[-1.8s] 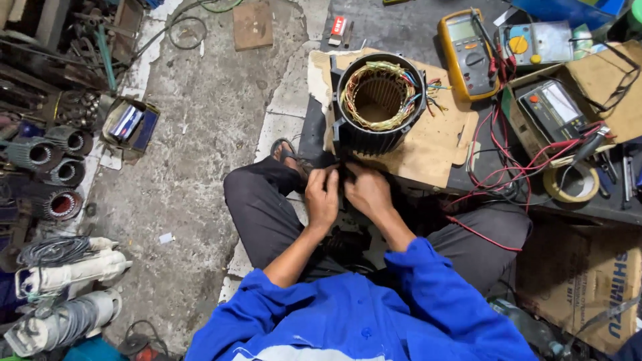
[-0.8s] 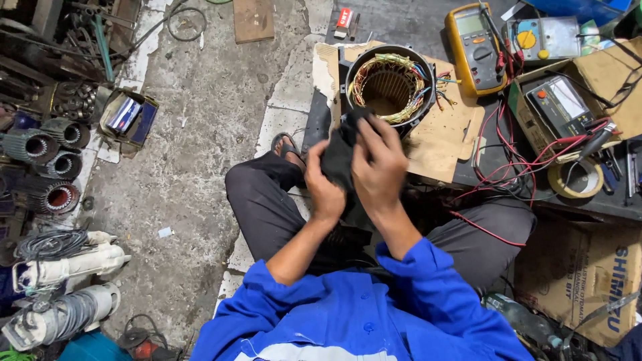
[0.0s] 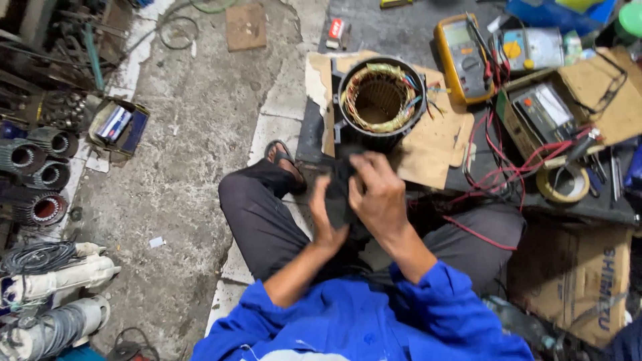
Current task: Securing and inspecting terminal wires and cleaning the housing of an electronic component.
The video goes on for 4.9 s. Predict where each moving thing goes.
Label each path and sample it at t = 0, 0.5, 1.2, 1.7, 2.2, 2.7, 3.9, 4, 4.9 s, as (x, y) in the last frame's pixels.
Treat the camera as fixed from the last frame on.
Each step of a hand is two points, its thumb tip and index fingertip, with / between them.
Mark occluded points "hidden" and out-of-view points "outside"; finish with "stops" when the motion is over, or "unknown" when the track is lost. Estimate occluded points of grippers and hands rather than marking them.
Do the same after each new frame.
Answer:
black cleaning rag: (341, 191) (315, 135) (386, 136) (408, 169) (412, 142) (396, 129) (418, 130) (414, 141) (434, 141)
left hand: (352, 187)/(343, 185) (328, 135)/(324, 143) (392, 162)/(393, 138) (392, 180)/(410, 158) (386, 171)/(398, 164) (380, 171)/(393, 165) (387, 180)/(399, 177) (383, 179)/(395, 176) (367, 134)/(353, 106)
right hand: (360, 174)/(349, 159) (326, 115)/(325, 117) (400, 139)/(401, 125) (424, 143)/(432, 134) (420, 119)/(419, 112) (421, 91)/(415, 77) (435, 113)/(432, 99) (425, 119)/(423, 106) (414, 60)/(406, 63)

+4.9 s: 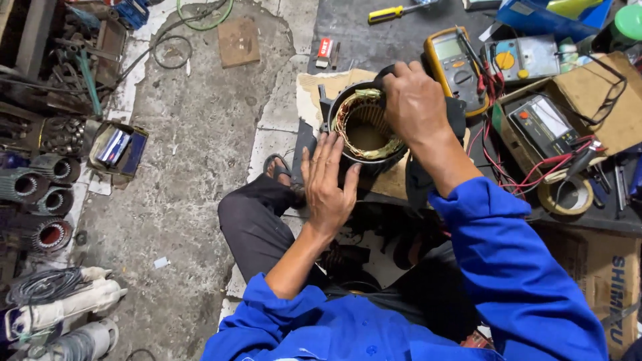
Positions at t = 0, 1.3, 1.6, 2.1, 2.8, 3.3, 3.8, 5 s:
black cleaning rag: (426, 165) (442, 173) (431, 180) (428, 178) (425, 182) (407, 195) (417, 167) (410, 169)
black finned motor stator with windings and wires: (367, 127) (368, 128) (368, 128) (368, 128) (368, 128) (368, 128) (370, 128) (354, 126)
left hand: (357, 164)/(341, 138) (374, 209)/(377, 195) (371, 217)/(378, 203) (364, 213)/(371, 194) (366, 216)/(369, 193) (339, 195)/(325, 186) (339, 138)/(316, 119) (315, 105)/(302, 74)
right hand: (401, 86)/(394, 89) (401, 173)/(407, 155) (384, 197)/(380, 189) (382, 182)/(386, 174) (380, 191)/(383, 176) (397, 209)/(394, 199) (424, 142)/(424, 131) (360, 184)/(369, 172)

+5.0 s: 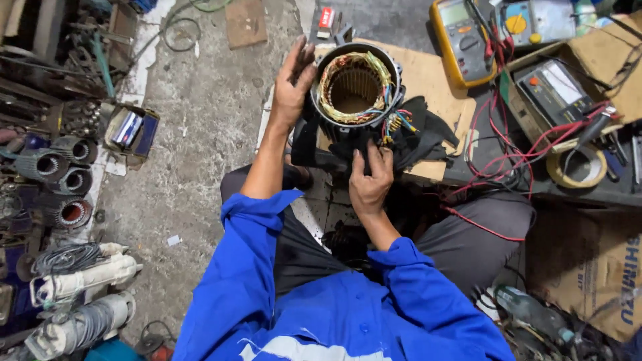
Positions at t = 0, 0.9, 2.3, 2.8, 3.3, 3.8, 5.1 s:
black cleaning rag: (411, 135) (404, 146) (389, 169) (344, 180) (356, 163) (331, 172) (386, 205)
left hand: (313, 68)/(300, 37) (312, 67)/(295, 36) (311, 67)/(291, 36) (313, 65)/(287, 34) (312, 67)/(286, 37) (313, 67)/(288, 35) (329, 180)/(330, 174)
right hand: (359, 152)/(369, 140) (358, 164)/(362, 157) (354, 158)/(360, 140) (358, 167)/(358, 151) (358, 165)/(364, 151) (348, 157)/(354, 140) (411, 188)/(404, 177)

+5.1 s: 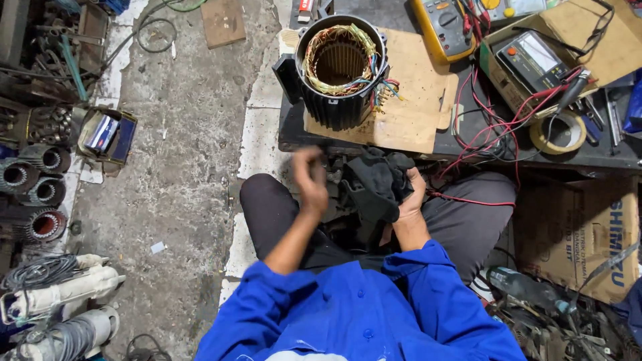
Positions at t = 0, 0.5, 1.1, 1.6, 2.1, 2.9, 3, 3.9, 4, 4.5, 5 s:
black cleaning rag: (376, 186) (347, 186) (359, 154) (351, 147) (381, 149) (382, 157) (391, 150) (372, 158) (366, 145) (385, 149) (363, 133)
left hand: (317, 159)/(317, 153) (326, 180)/(328, 183) (349, 142)/(334, 119) (352, 157)/(338, 144) (336, 153)/(330, 134) (359, 112)/(411, 74) (379, 112)/(402, 82) (328, 26)/(318, 6) (333, 29)/(325, 0) (334, 30)/(318, 3) (330, 26)/outside
right hand: (400, 165)/(392, 156) (352, 185)/(355, 172) (386, 99)/(387, 93) (356, 143)/(353, 139) (404, 96)/(412, 89) (395, 149)/(400, 137) (405, 140)/(412, 128) (386, 116)/(380, 110) (375, 115)/(383, 100) (415, 105)/(408, 97) (386, 111)/(377, 104)

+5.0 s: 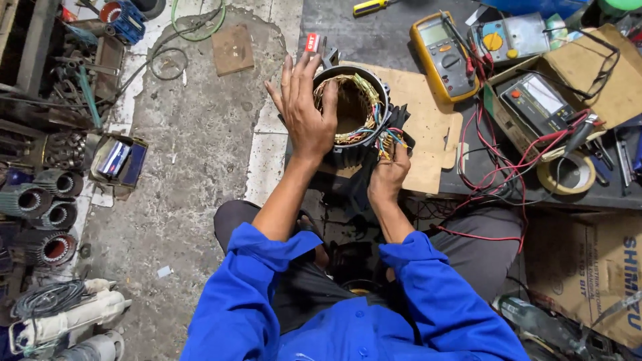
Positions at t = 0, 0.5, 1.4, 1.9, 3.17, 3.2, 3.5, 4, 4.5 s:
black cleaning rag: (366, 172) (351, 178) (359, 163) (356, 173) (357, 168) (357, 168) (357, 168) (393, 187) (409, 166)
right hand: (389, 150)/(380, 145) (371, 163)/(363, 166) (351, 178)/(374, 148) (347, 189)/(368, 160) (352, 174)/(368, 152) (352, 174)/(366, 153) (352, 182)/(364, 161) (424, 152)/(420, 147) (406, 133)/(396, 116)

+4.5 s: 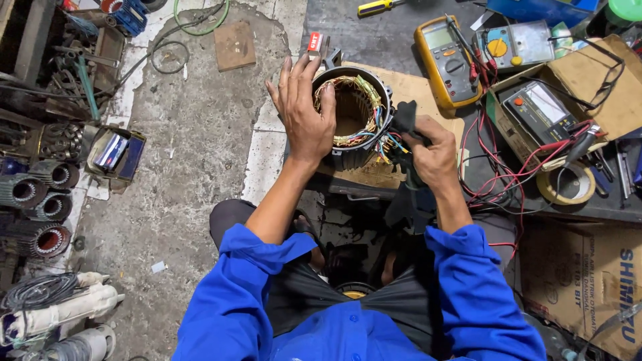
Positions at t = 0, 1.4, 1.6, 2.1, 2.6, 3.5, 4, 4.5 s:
black cleaning rag: (409, 170) (414, 131) (406, 129) (406, 154) (381, 186) (353, 190) (352, 175) (358, 177)
left hand: (329, 86)/(320, 61) (331, 87)/(322, 62) (331, 88)/(321, 61) (325, 88)/(321, 62) (321, 90)/(319, 62) (320, 92)/(319, 65) stops
right hand: (408, 137)/(398, 120) (389, 145)/(381, 139) (393, 143)/(384, 137) (409, 102)/(412, 97) (393, 160)/(393, 138) (364, 176)/(361, 187) (365, 169)/(366, 161) (365, 182)/(367, 167)

